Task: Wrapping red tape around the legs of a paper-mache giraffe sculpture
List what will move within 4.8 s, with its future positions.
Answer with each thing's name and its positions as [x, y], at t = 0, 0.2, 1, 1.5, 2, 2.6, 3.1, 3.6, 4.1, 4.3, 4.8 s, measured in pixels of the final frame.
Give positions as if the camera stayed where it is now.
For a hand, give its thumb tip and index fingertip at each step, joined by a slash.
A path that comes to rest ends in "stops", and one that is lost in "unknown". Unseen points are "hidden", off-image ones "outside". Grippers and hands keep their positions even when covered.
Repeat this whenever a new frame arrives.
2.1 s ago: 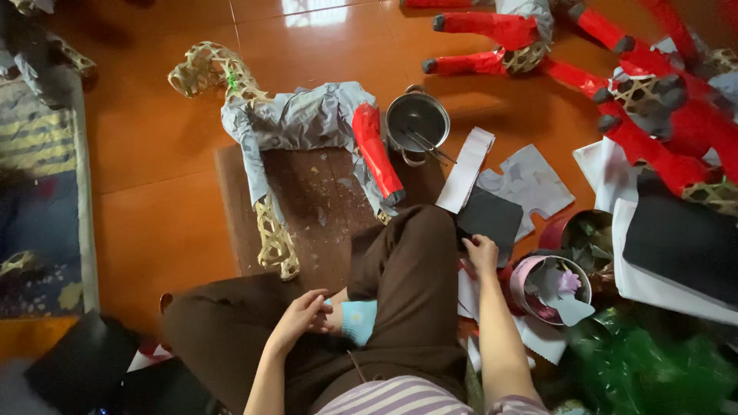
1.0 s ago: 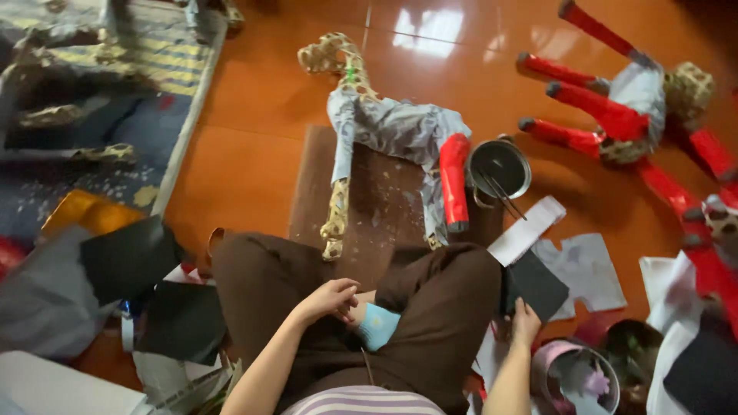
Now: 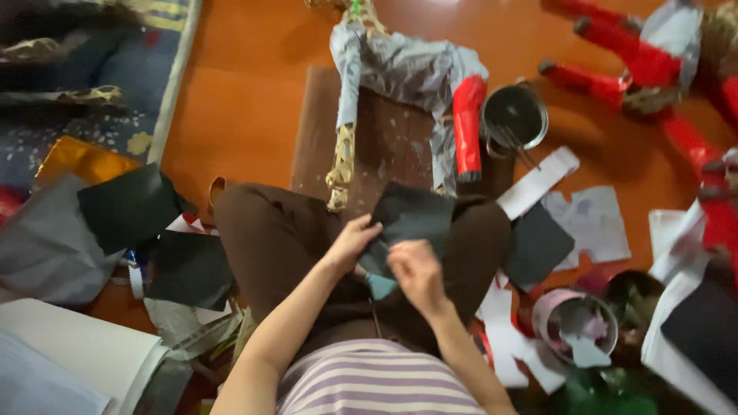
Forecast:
black paper square: [409, 228] [400, 225] [382, 218] [387, 224] [389, 227] [390, 230] [354, 206] [325, 188] [323, 165] [322, 162] [340, 170]
left hand: [385, 227]/[387, 221] [373, 221]/[374, 219] [355, 212]/[357, 212] [362, 217]/[362, 218] [364, 218]/[364, 219] [366, 220]/[367, 218] [330, 208]/[343, 210] [311, 190]/[335, 188] [335, 178]/[317, 175] [338, 168]/[330, 167] [340, 149]/[308, 129]
right hand: [391, 255]/[389, 263] [448, 228]/[464, 215] [415, 218]/[417, 225] [435, 352]/[386, 333] [429, 211]/[442, 203] [419, 225]/[424, 230] [384, 213]/[391, 193] [363, 217]/[346, 215] [346, 169]/[354, 170] [345, 164]/[353, 165] [342, 161]/[349, 159]

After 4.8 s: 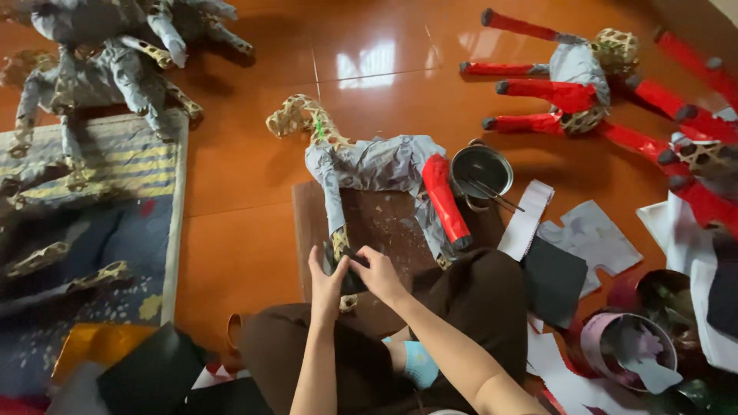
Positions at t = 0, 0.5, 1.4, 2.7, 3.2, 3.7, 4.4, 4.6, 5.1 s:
paper-covered bamboo animal sculpture: [376, 164] [371, 165] [370, 169] [382, 158] [388, 159] [397, 158] [391, 159] [394, 163] [383, 158]
red paper strip with white back: hidden hidden hidden hidden hidden hidden [530, 329] [539, 319] [493, 256]
left hand: [345, 257]/[310, 247] [362, 256]/[336, 236] [358, 254]/[341, 239] [354, 261]/[348, 243] [352, 263]/[348, 256] [362, 262]/[358, 250] [353, 256]/[350, 255] [357, 259]/[352, 259] [347, 256]/[342, 245]
right hand: [349, 265]/[354, 261] [349, 262]/[345, 260] [356, 271]/[361, 261] [402, 285]/[403, 269] [555, 313]/[552, 307] [533, 365]/[551, 355] [537, 347]/[541, 352] [542, 335]/[549, 337] [509, 265]/[504, 256]

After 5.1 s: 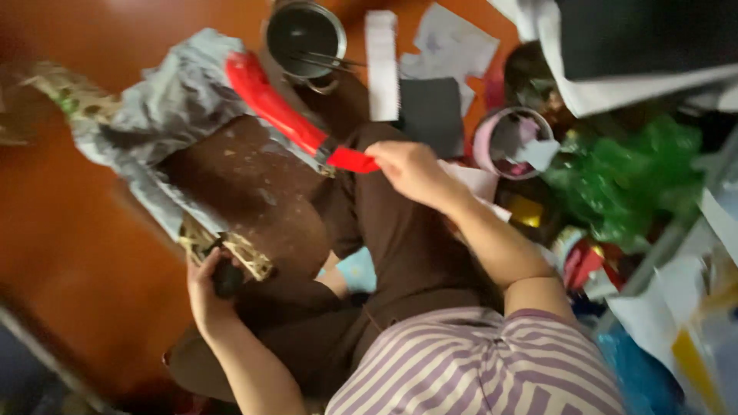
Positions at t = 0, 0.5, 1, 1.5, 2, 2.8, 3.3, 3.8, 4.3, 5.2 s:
black paper square: [226, 277] [222, 275] [225, 273] [242, 271] stops
red paper strip with white back: [355, 161] [326, 87] [337, 114] [349, 169] [317, 206] [303, 202] [315, 193] [321, 189] [317, 187] [313, 186]
left hand: [219, 249]/[206, 240] [220, 248]/[206, 236] [218, 246]/[206, 232] [229, 241]/[216, 233] [166, 302]/[206, 277] [206, 276]/[217, 278] [224, 273]/[206, 274] [236, 248]/[229, 247] [242, 249]/[225, 247] [206, 266]/[177, 256]
right hand: [376, 160]/[365, 155] [295, 36]/[286, 15] [273, 72]/[286, 77] [259, 178]/[225, 167] [213, 288]/[193, 291] [242, 247]/[255, 250] [241, 249]/[251, 226] [250, 247]/[264, 231] [235, 258]/[252, 277] [193, 262]/[203, 258]

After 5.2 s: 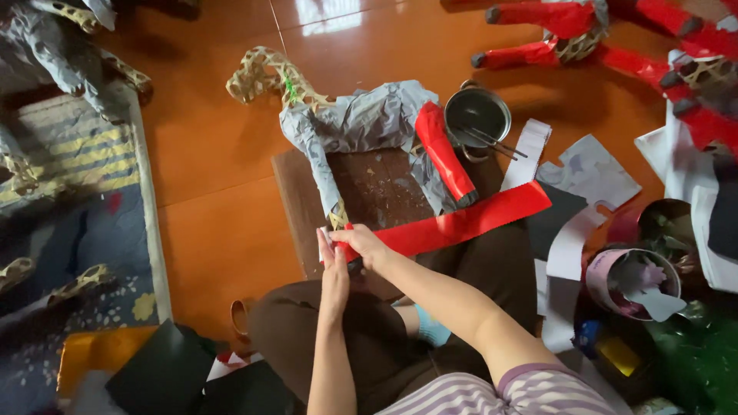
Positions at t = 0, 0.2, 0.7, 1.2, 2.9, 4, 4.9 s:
red paper strip with white back: [450, 227] [403, 231] [250, 190] [357, 215] [366, 181] [328, 220] [346, 180]
left hand: [338, 245]/[316, 227] [331, 247]/[286, 238] [282, 180]/[270, 170] [361, 225]/[335, 221] [386, 179]/[373, 159] [362, 210]/[321, 195] [347, 185]/[325, 184]
right hand: [325, 237]/[330, 239] [321, 237]/[327, 239] [327, 261]/[333, 233] [353, 225]/[362, 240] [342, 221]/[358, 212] [317, 197]/[323, 205] [340, 197]/[341, 205]

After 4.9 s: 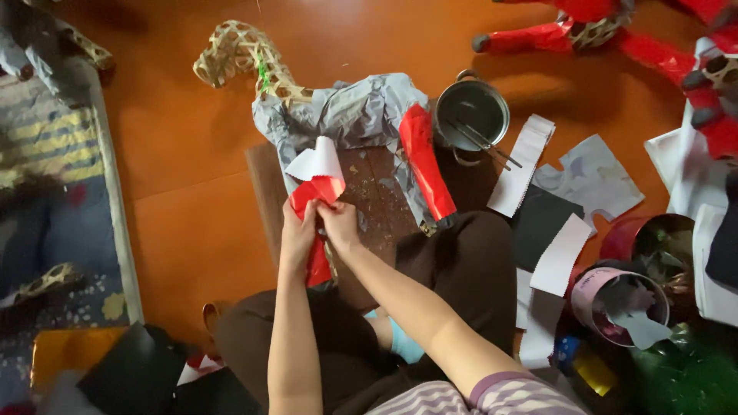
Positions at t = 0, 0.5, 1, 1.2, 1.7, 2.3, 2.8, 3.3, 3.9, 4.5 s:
paper-covered bamboo animal sculpture: [344, 113] [330, 120] [328, 120] [329, 121] [330, 112] [336, 117] [338, 114] [340, 108] [346, 108] [338, 112]
red paper strip with white back: [317, 188] [314, 201] [294, 219] [290, 219] [309, 168] [305, 214] [303, 211] [306, 211] [310, 213] [314, 217]
dark chopstick: [494, 146] [494, 146] [494, 146] [494, 146] [494, 146] [494, 146] [494, 146] [494, 146] [481, 130] [490, 142]
left hand: [315, 197]/[294, 192] [321, 212]/[296, 198] [322, 220]/[271, 194] [264, 187]/[214, 173] [294, 179]/[275, 175] [310, 189]/[279, 168] [270, 166]/[222, 148] [280, 158]/[282, 147] [285, 158]/[281, 142] [268, 170]/[268, 154]
right hand: [311, 205]/[312, 214] [330, 206]/[325, 206] [277, 192]/[285, 194] [272, 191]/[286, 181] [309, 181]/[316, 197] [288, 165]/[286, 175] [272, 153]/[275, 168] [433, 132]/[432, 130] [484, 155]/[480, 151] [385, 182]/[376, 172]

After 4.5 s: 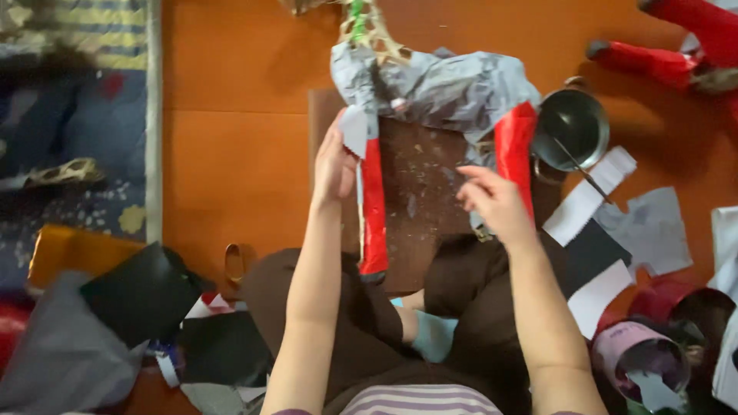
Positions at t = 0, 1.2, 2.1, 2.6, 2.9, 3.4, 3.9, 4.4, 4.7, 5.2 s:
paper-covered bamboo animal sculpture: [436, 90] [434, 87] [433, 89] [425, 90] [430, 92] [433, 88] [437, 88] [441, 87] [452, 89] [431, 116]
red paper strip with white back: [371, 196] [370, 194] [372, 191] [363, 196] [365, 206] [369, 203] [367, 197] [366, 197] [377, 190] [422, 209]
left hand: [338, 131]/[342, 112] [357, 155]/[345, 112] [336, 129]/[361, 115] [376, 144]/[355, 130] [376, 149]/[358, 131] [381, 140]/[349, 121] [351, 120]/[360, 126] [356, 113]/[374, 120] [345, 135]/[317, 124] [274, 226]/[298, 212]
right hand: [470, 187]/[462, 172] [519, 185]/[514, 173] [375, 141]/[378, 147] [373, 144]/[376, 146] [374, 144]/[372, 139] [354, 125]/[358, 128] [365, 135]/[377, 124] [356, 212]/[371, 185] [361, 205]/[380, 174] [423, 236]/[395, 182]

